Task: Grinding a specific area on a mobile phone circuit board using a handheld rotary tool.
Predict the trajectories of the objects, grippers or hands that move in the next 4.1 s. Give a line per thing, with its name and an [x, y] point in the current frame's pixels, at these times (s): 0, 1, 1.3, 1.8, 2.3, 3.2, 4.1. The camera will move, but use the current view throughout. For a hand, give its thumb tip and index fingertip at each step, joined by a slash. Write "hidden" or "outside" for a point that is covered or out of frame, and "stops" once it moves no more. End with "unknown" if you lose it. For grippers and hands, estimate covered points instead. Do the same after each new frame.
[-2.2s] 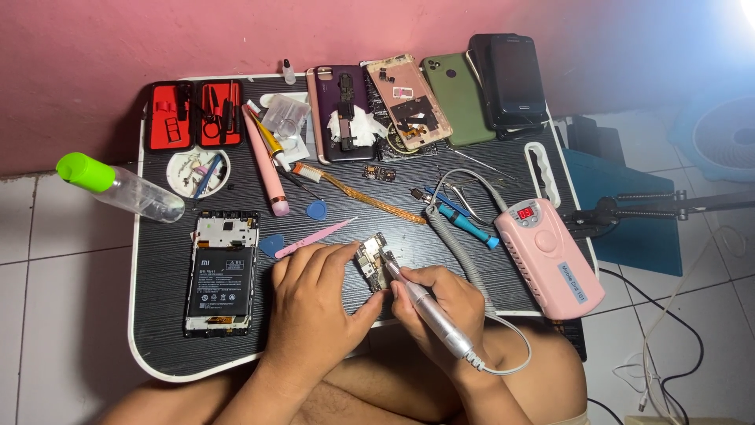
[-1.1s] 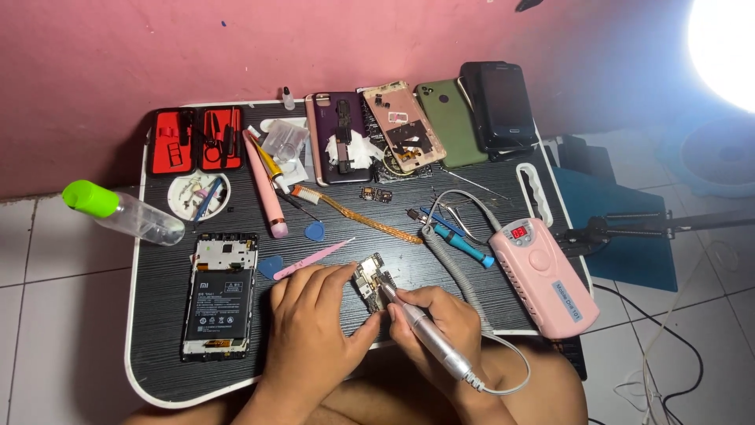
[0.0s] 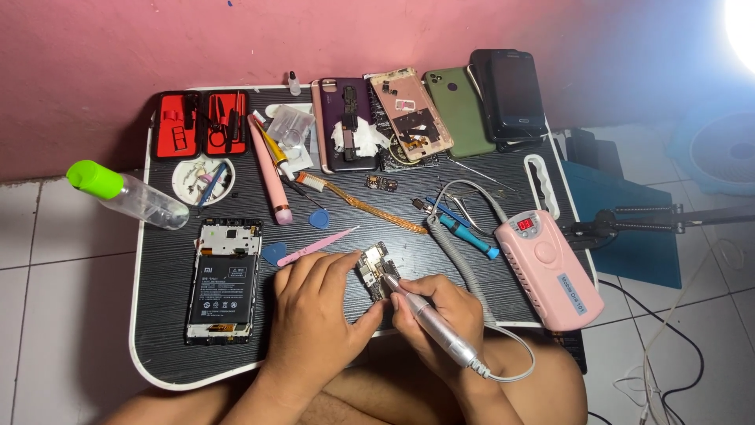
silver rotary tool handpiece: [432, 322] [433, 321] [434, 319] [456, 297] [450, 284] [448, 289] [448, 291]
left hand: [379, 304]/[358, 256] [379, 303]/[358, 256] [379, 304]/[358, 256] [351, 308]/[363, 245] [381, 290]/[359, 256] stops
right hand: [397, 299]/[404, 289] [396, 299]/[405, 288] [398, 297]/[406, 284] [409, 290]/[411, 277] [406, 277]/[408, 267] [404, 282]/[405, 272] [402, 283]/[404, 275]

